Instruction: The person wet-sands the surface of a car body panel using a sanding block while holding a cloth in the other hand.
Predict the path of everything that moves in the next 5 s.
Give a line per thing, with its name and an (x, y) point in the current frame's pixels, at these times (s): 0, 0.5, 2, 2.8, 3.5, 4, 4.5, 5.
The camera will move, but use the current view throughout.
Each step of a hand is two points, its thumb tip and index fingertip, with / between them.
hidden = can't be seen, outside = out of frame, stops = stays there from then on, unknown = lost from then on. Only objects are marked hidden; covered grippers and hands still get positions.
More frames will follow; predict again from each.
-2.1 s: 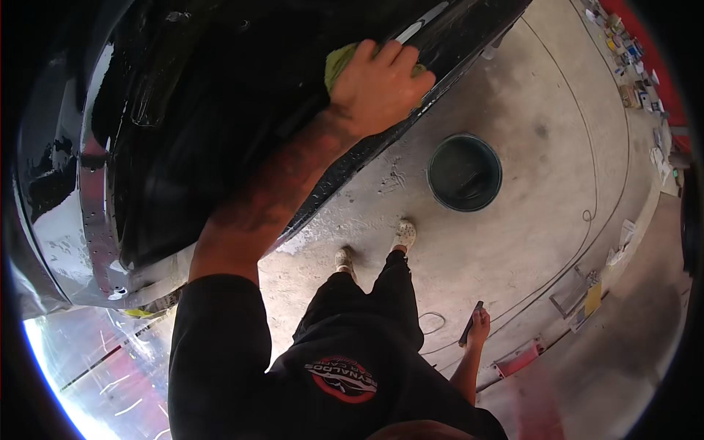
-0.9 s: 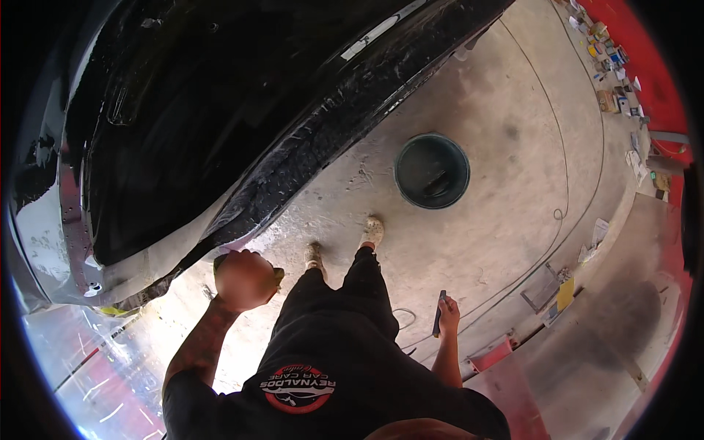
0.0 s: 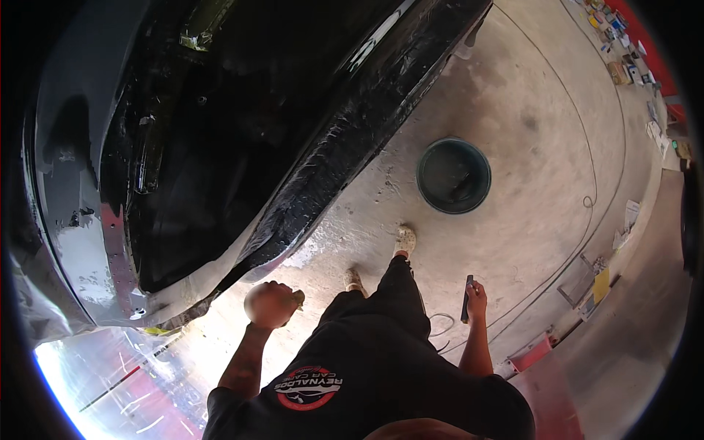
yellow-green cloth: (293, 298) (287, 305) (438, 362) (511, 282) (416, 330) (320, 329) (217, 327) (125, 308)
dark sanding block with sandpaper: (468, 299) (458, 303) (570, 208) (524, 247) (415, 298) (340, 312) (352, 239) (207, 285)
left hand: (296, 300)/(288, 297) (292, 307)/(286, 302) (420, 355)/(426, 354) (518, 262)/(489, 237) (412, 312)/(386, 288) (326, 321)/(306, 293) (238, 333)/(208, 313) (133, 307)/(128, 308)
right hand: (468, 285)/(470, 281) (459, 290)/(461, 287) (568, 191)/(564, 198) (519, 237)/(501, 230) (421, 311)/(406, 291) (335, 321)/(319, 298) (344, 222)/(344, 206) (207, 290)/(200, 284)

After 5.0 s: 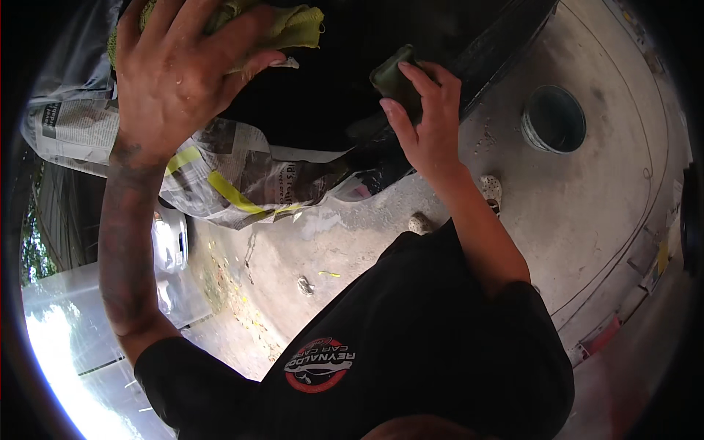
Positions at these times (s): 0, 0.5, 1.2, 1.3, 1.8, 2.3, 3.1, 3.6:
yellow-green cloth: (248, 24) (165, 81) (167, 95) (171, 94) (114, 87) (148, 52) (175, 70) (175, 71)
dark sanding block with sandpaper: (400, 81) (291, 83) (300, 131) (319, 146) (305, 111) (341, 27) (435, 24) (366, 2)
left hand: (259, 42)/(273, 7) (221, 66)/(209, 55) (221, 71)/(204, 70) (226, 71)/(209, 71) (228, 72)/(238, 46) (229, 51)/(237, 42) (234, 77)/(238, 61) (227, 80)/(234, 63)
right hand: (383, 103)/(399, 68) (282, 120)/(267, 102) (291, 148)/(281, 140) (305, 157)/(298, 150) (292, 129)/(289, 111) (313, 44)/(340, 16) (416, 21)/(445, 21) (339, 10)/outside

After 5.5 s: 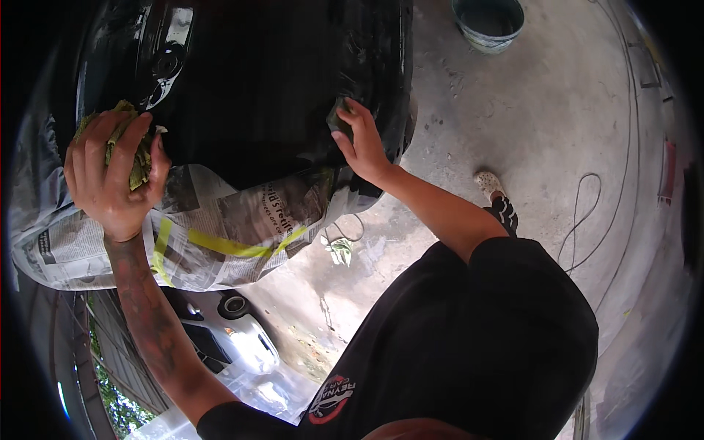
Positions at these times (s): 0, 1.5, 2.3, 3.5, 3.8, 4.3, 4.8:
yellow-green cloth: (121, 148) (132, 142) (114, 175) hidden hidden hidden hidden
dark sanding block with sandpaper: (342, 117) (264, 151) (235, 133) (348, 139) (344, 140) (331, 147) (341, 142)
left hand: (148, 133)/(144, 114) (157, 116)/(146, 103) (147, 127)/(136, 116) unknown
right hand: (334, 127)/(343, 105) (267, 179)/(251, 176) (246, 161)/(225, 155) (352, 155)/(343, 147) (346, 155)/(334, 152) (340, 159)/(325, 161) (344, 156)/(330, 155)

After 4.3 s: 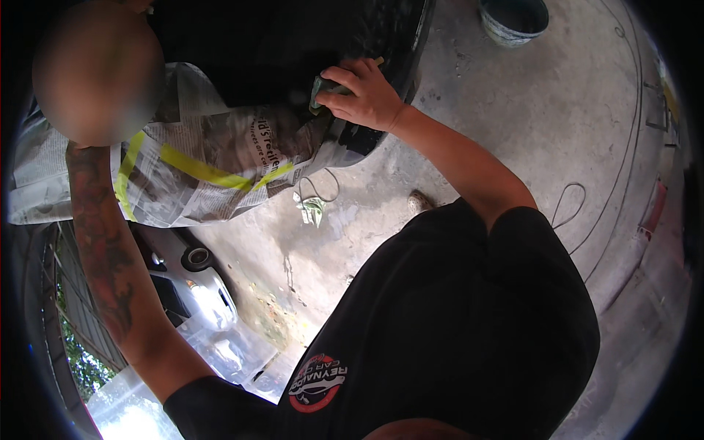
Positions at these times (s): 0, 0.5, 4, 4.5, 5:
dark sanding block with sandpaper: (330, 92) (341, 89) (299, 93) (336, 86) (274, 78)
right hand: (336, 107)/(321, 105) (341, 105)/(328, 100) (304, 106)/(287, 99) (337, 100)/(325, 95) (285, 99)/(266, 98)

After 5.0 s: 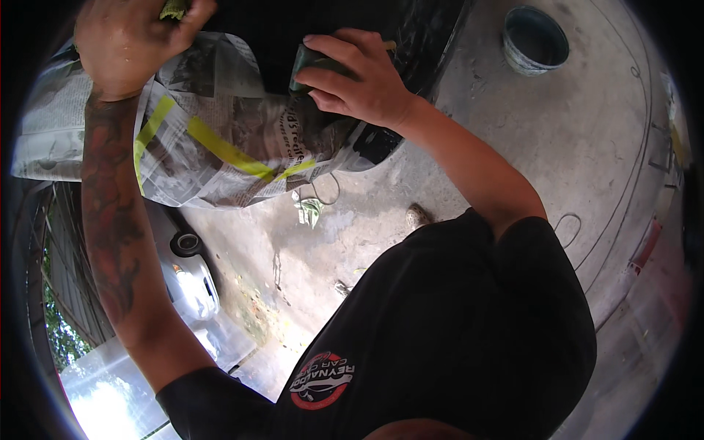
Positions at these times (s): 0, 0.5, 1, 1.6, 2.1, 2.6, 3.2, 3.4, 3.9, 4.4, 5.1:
yellow-green cloth: hidden (160, 7) (158, 7) outside outside outside hidden outside outside stops
dark sanding block with sandpaper: (320, 66) (282, 4) (298, 12) outside outside outside outside outside outside (389, 17) (406, 25)
right hand: (326, 90)/(311, 84) (275, 35)/outside (288, 51)/(278, 23) (285, 29)/outside outside outside outside outside outside (372, 22)/(400, 2) (388, 36)/(408, 18)

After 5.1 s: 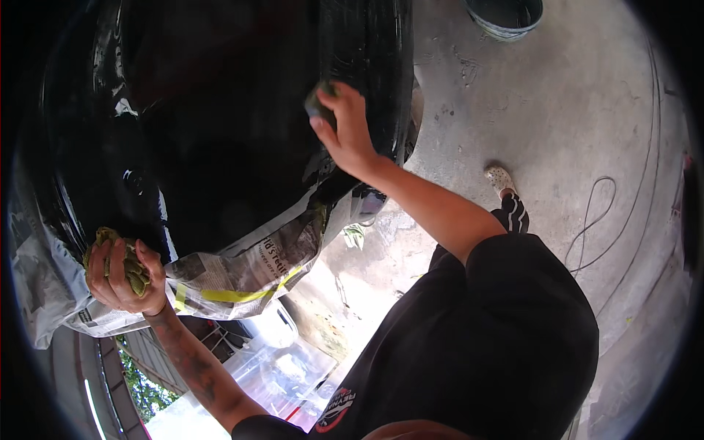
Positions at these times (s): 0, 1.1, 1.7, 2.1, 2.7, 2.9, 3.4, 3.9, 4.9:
yellow-green cloth: (123, 264) (114, 243) (121, 252) (119, 256) (119, 256) (123, 258) (121, 263) stops
dark sanding block with sandpaper: (321, 103) (281, 185) (166, 150) (163, 149) (205, 63) (245, 179) (246, 133) (279, 70) (309, 114)
left hand: (130, 238)/(115, 241) (117, 214)/(108, 221) (130, 222)/(120, 226) (131, 225)/(119, 231) (133, 227)/(122, 234) (133, 226)/(123, 232) (131, 230)/(119, 238) (130, 232)/(119, 238) (130, 236)/(120, 241)
right hand: (312, 124)/(318, 98) (278, 198)/(259, 205) (187, 179)/(164, 171) (180, 174)/(161, 153) (204, 110)/(208, 76) (242, 190)/(238, 165) (243, 145)/(250, 116) (269, 90)/(284, 62) (299, 119)/(311, 93)

